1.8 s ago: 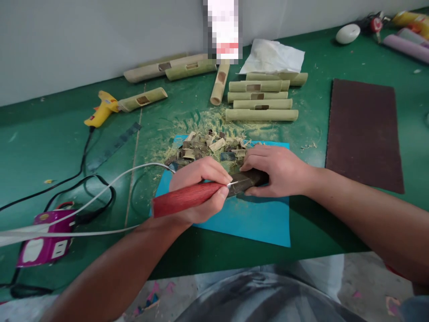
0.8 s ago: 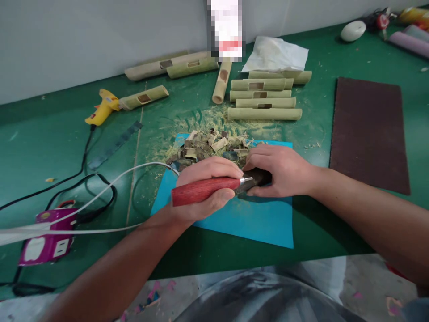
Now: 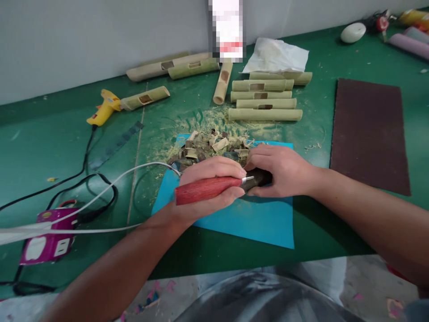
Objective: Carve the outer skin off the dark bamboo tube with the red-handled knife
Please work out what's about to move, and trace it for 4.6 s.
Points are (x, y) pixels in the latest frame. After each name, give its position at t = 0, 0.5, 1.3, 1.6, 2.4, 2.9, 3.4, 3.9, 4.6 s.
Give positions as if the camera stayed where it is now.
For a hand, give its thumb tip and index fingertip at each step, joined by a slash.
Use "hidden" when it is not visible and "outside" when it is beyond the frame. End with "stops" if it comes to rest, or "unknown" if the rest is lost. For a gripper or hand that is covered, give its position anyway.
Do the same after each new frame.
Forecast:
red-handled carving knife: (213, 187) (207, 190) (190, 197) (205, 187) (213, 189) (192, 198) (207, 188) (213, 186) (214, 185)
left hand: (206, 196)/(206, 188) (200, 188)/(203, 190) (186, 188)/(189, 194) (192, 197)/(200, 182) (206, 196)/(208, 190) (186, 189)/(189, 194) (200, 195)/(201, 184) (203, 193)/(205, 185) (205, 192)/(208, 186)

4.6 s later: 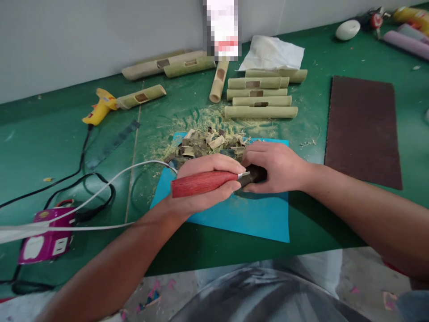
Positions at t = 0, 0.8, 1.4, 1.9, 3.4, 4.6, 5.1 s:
red-handled carving knife: (209, 182) (206, 183) (197, 186) (187, 196) (183, 197) stops
dark bamboo tube: (244, 180) (242, 180) (238, 181) (236, 181) stops
left hand: (200, 188)/(203, 182) (195, 186)/(197, 182) (189, 181)/(195, 187) (180, 184)/(184, 189) (176, 187)/(181, 189) (173, 188)/(177, 190) (179, 185)/(184, 188)

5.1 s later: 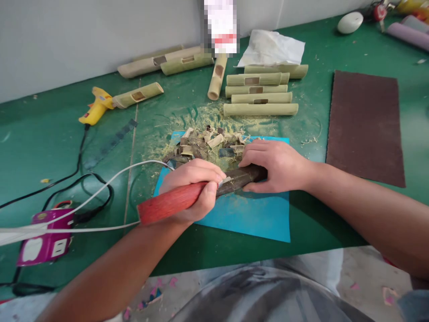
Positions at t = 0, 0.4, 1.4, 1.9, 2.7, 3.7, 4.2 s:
red-handled carving knife: (181, 198) (180, 196) (181, 194) (176, 192) (179, 192) (207, 185) (208, 188)
dark bamboo tube: (235, 180) (235, 180) (235, 180) (234, 180) (235, 180) (243, 179) (247, 178)
left hand: (179, 185)/(183, 187) (173, 185)/(178, 188) (174, 183)/(178, 186) (171, 182)/(176, 187) (174, 181)/(179, 184) (199, 192)/(199, 182) (198, 189)/(202, 188)

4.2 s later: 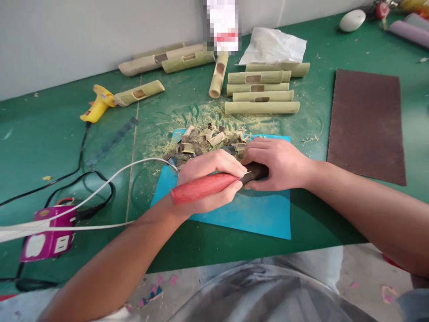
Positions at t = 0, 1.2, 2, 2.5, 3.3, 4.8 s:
red-handled carving knife: (209, 185) (206, 183) (206, 180) (207, 183) (185, 190) (192, 179)
dark bamboo tube: (247, 176) (241, 179) (244, 177) (248, 175) (239, 178) (238, 174)
left hand: (199, 187)/(203, 185) (193, 185)/(199, 178) (197, 187)/(199, 179) (199, 186)/(201, 184) (184, 182)/(182, 189) (179, 173)/(177, 163)
right hand: (202, 189)/(206, 178) (203, 188)/(205, 177) (203, 188)/(206, 177) (203, 188)/(206, 177) (202, 190)/(206, 176) (206, 187)/(203, 169)

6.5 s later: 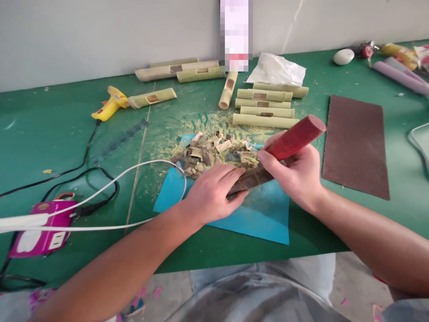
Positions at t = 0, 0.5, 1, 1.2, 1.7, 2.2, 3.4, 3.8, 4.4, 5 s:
red-handled carving knife: (290, 143) (289, 148) (283, 139) (276, 135) (272, 129) (250, 137) (270, 135) (253, 128) (262, 132) (264, 132)
dark bamboo tube: (247, 180) (247, 181) (246, 178) (246, 176) (246, 176) (236, 174) (242, 173) (237, 174) stops
right hand: (219, 158)/(227, 163) (217, 158)/(224, 164) (213, 150)/(222, 161) (206, 144)/(222, 159) (209, 139)/(223, 158) (198, 141)/(214, 157) (211, 140)/(217, 159) (191, 138)/(213, 158) (206, 136)/(219, 159) (206, 138)/(219, 160)

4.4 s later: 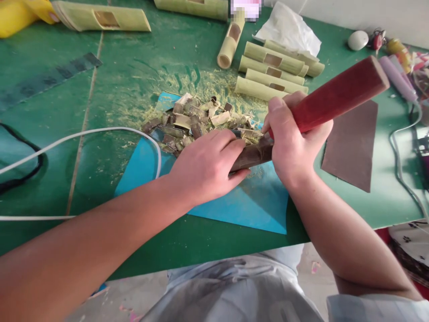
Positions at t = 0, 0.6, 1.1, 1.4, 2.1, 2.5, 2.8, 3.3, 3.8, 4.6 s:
red-handled carving knife: (322, 105) (320, 105) (312, 106) (306, 102) (335, 96) (327, 103) (321, 103) (316, 97) (328, 102) (322, 109)
dark bamboo tube: (246, 157) (246, 157) (246, 153) (245, 153) (245, 148) (248, 156) (247, 157) (248, 156) (254, 158) (254, 165)
left hand: (203, 171)/(199, 156) (205, 170)/(199, 158) (202, 167)/(196, 151) (205, 168)/(193, 158) (202, 162)/(191, 153) (205, 170)/(195, 158) (205, 171)/(195, 160) (204, 172)/(195, 162) (211, 180)/(199, 163) (205, 178)/(201, 168)
right hand: (229, 102)/(238, 138) (225, 106)/(238, 139) (219, 99)/(232, 136) (212, 94)/(224, 127) (238, 88)/(243, 123) (228, 98)/(233, 132) (225, 102)/(229, 133) (219, 107)/(230, 135) (226, 106)/(231, 138) (222, 112)/(227, 139)

